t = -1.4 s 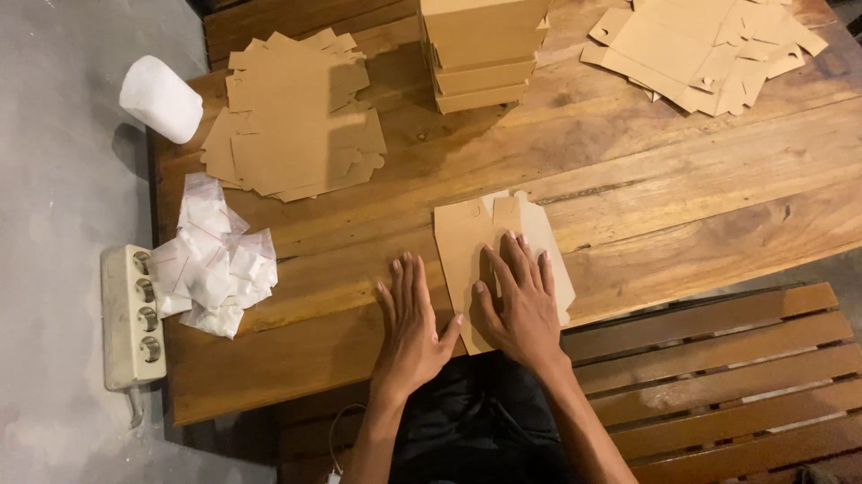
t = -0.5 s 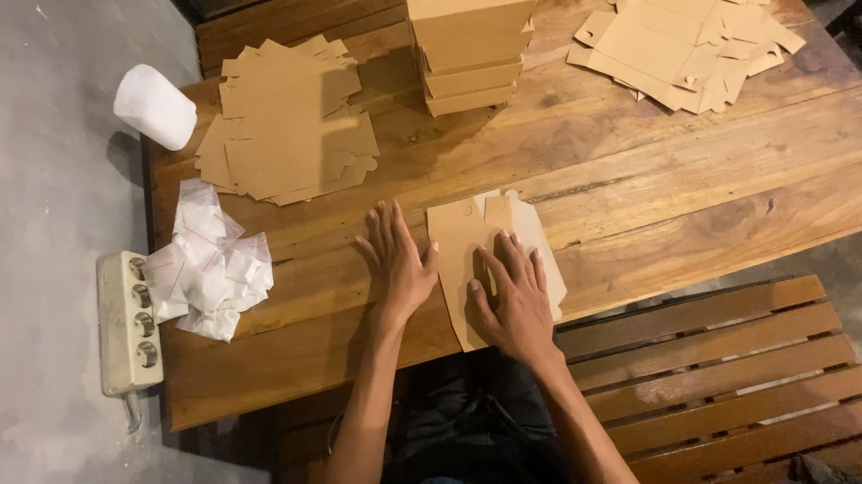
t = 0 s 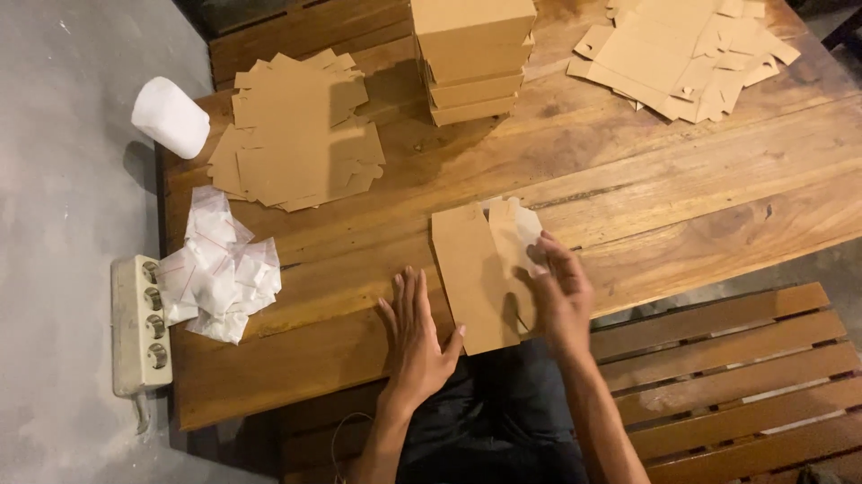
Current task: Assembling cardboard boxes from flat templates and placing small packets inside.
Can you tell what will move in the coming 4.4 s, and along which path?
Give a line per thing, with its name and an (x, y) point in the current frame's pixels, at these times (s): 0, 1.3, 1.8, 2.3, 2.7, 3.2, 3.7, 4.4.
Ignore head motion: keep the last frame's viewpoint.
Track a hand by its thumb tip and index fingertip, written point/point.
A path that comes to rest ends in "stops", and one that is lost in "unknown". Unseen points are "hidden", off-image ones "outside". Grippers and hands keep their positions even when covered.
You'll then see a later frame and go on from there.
cardboard box template with pale inside: (493, 273) (465, 281) (458, 269) (453, 249) (450, 248) (445, 250) (444, 229) (436, 209)
left hand: (462, 325)/(420, 273) (388, 281)/(348, 217) (524, 361)/(506, 257) (508, 310)/(492, 240) (501, 317)/(498, 257) (494, 297)/(498, 290) (481, 238)/(480, 245) (477, 211)/(484, 216)
right hand: (532, 271)/(534, 248) (578, 266)/(568, 242) (582, 261)/(574, 247) (539, 275)/(544, 253) (540, 267)/(536, 246) (519, 266)/(515, 253) (527, 224)/(528, 222) (501, 214)/(504, 197)

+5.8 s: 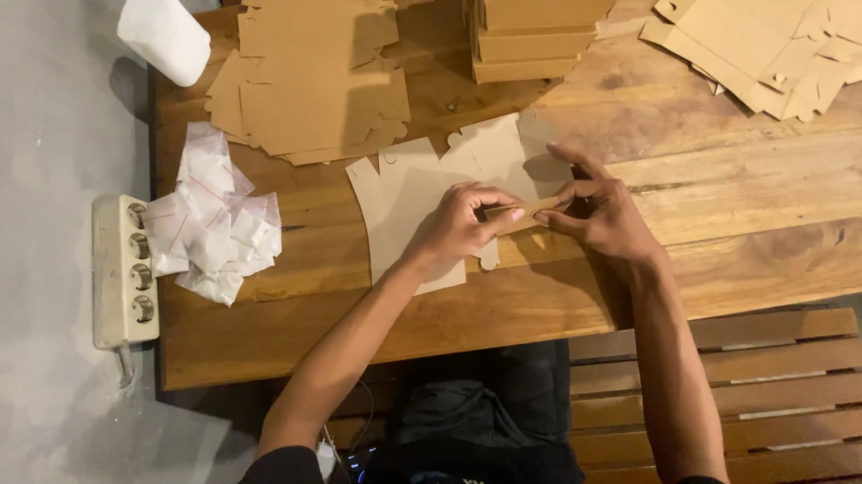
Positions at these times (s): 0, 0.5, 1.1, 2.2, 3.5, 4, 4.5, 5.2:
cardboard box template with pale inside: (461, 191) (461, 192) (461, 193) (463, 191) (482, 187) stops
left hand: (524, 212)/(530, 215) (525, 216)/(529, 218) (527, 218)/(528, 218) (520, 247)/(523, 202) (509, 232)/(500, 227) (511, 238)/(502, 230) (511, 231)/(500, 233) (504, 235)/(498, 231)
right hand: (538, 222)/(547, 207) (540, 226)/(548, 212) (540, 230)/(544, 222) (539, 215)/(549, 219) (545, 218)/(550, 161) (544, 218)/(535, 213) (537, 227)/(531, 219) (538, 227)/(527, 219)

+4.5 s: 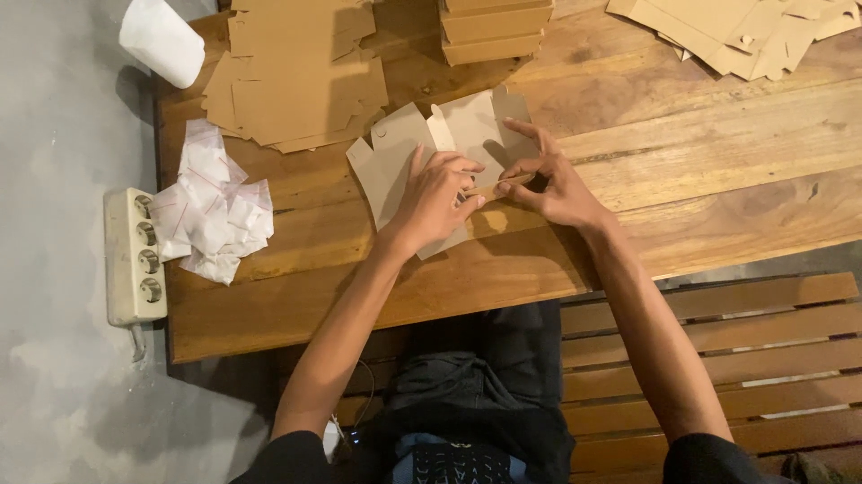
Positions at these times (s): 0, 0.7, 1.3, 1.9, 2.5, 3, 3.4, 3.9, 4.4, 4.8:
cardboard box template with pale inside: (447, 159) (449, 156) (448, 154) (444, 153) (474, 183) (488, 180) (491, 181) (492, 161) (489, 155) (485, 156)
left hand: (481, 200)/(472, 203) (475, 204)/(469, 201) (475, 206)/(468, 198) (475, 200)/(473, 194) (457, 243)/(464, 243) (424, 192)/(438, 168) (428, 216)/(432, 185) (412, 156)/(433, 135) (423, 124)/(438, 106) (419, 123)/(439, 110)
right hand: (501, 191)/(496, 185) (501, 191)/(491, 184) (500, 184)/(490, 178) (502, 176)/(495, 172) (568, 132)/(556, 121) (555, 238)/(541, 228) (536, 277)/(510, 254) (509, 234)/(498, 231) (478, 227)/(470, 221) (465, 248)/(444, 218)

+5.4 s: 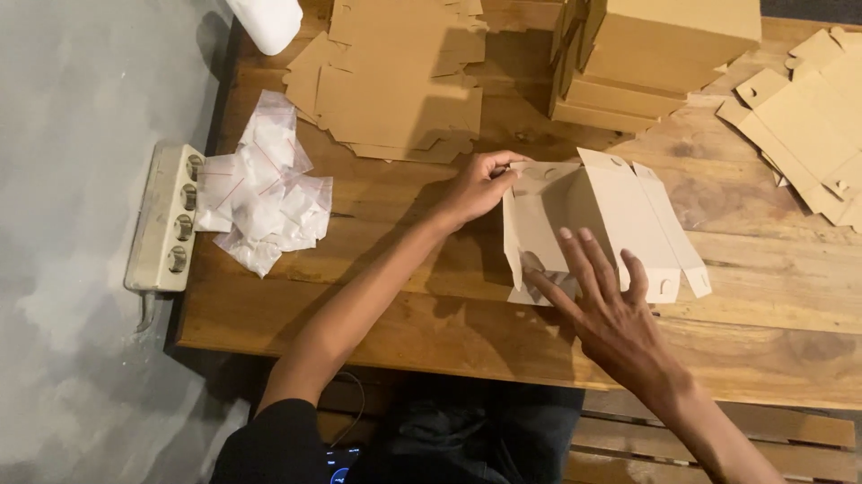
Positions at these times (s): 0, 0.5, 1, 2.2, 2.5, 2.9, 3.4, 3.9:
cardboard box template with pale inside: (593, 226) (589, 231) (567, 217) (578, 211) (579, 211) (579, 209) (583, 216) (578, 217)
left hand: (518, 178)/(534, 165) (524, 186)/(542, 161) (483, 263)/(496, 237) (509, 246)/(496, 236) (504, 250)/(487, 239) (511, 252)/(491, 238) (501, 252)/(489, 239) (502, 260)/(492, 252)
right hand: (588, 306)/(536, 271) (549, 288)/(542, 277) (536, 255)/(528, 253) (526, 236)/(513, 242) (522, 238)/(511, 241) (516, 242)/(508, 242) (513, 251)/(507, 247) (518, 265)/(510, 254)

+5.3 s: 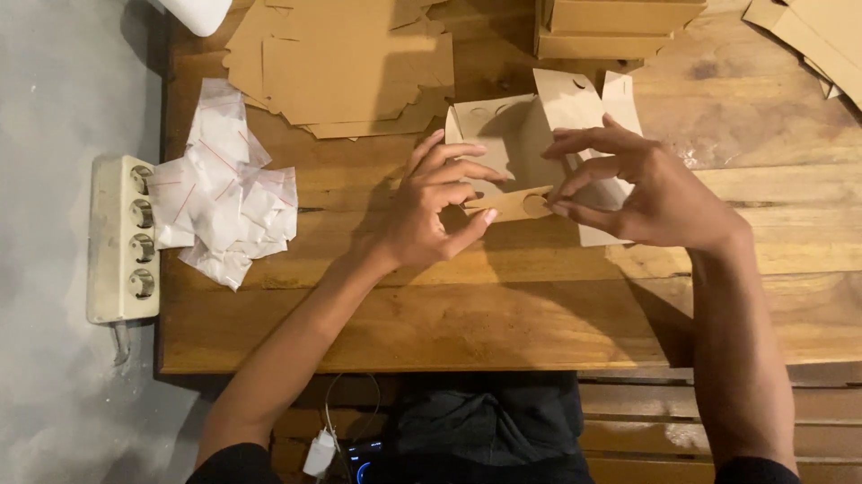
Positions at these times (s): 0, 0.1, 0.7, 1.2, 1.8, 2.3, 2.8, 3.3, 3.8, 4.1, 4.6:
cardboard box template with pale inside: (539, 151) (537, 146) (531, 138) (531, 143) (534, 143) (531, 146) (532, 146) (534, 147) (538, 155) (540, 213) (538, 214)
left hand: (493, 216)/(473, 225) (506, 225)/(504, 207) (502, 198)/(505, 196) (509, 205)/(510, 209) (512, 202)/(513, 196) (512, 210)/(508, 204) (507, 211)/(500, 202) (505, 216)/(496, 204) (504, 216)/(491, 207) (507, 223)/(494, 217) (483, 115)/(485, 123)
right hand: (560, 212)/(554, 202) (555, 206)/(554, 203) (527, 205)/(523, 198) (527, 217)/(524, 213) (522, 214)/(522, 206) (512, 219)/(512, 209) (511, 221)/(504, 210) (529, 235)/(510, 209) (600, 119)/(593, 125) (568, 135)/(560, 131) (607, 124)/(601, 109)

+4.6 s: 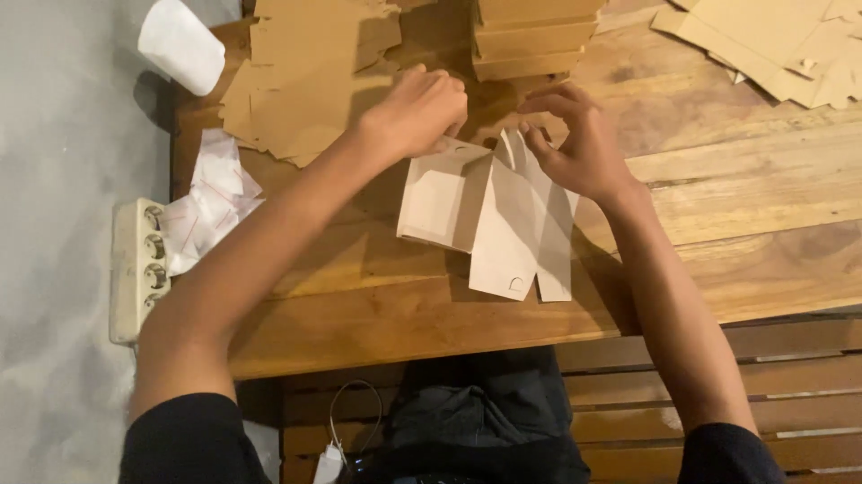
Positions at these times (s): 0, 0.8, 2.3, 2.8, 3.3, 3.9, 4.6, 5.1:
cardboard box template with pale inside: (488, 208) (456, 152) (471, 158) (459, 147) (455, 133) (421, 141) (427, 112) (424, 122)
left hand: (433, 131)/(434, 138) (373, 172)/(366, 176) (365, 176)/(397, 169) (447, 153)/(464, 99) (464, 153)/(492, 177) (469, 152)/(477, 149) (464, 148)/(462, 134) (471, 149)/(471, 142)
right hand: (526, 124)/(520, 113) (535, 141)/(532, 136) (540, 98)/(534, 85) (526, 101)/(527, 92) (530, 96)/(535, 83) (496, 134)/(495, 119) (501, 130)/(505, 127) (489, 137)/(492, 129)

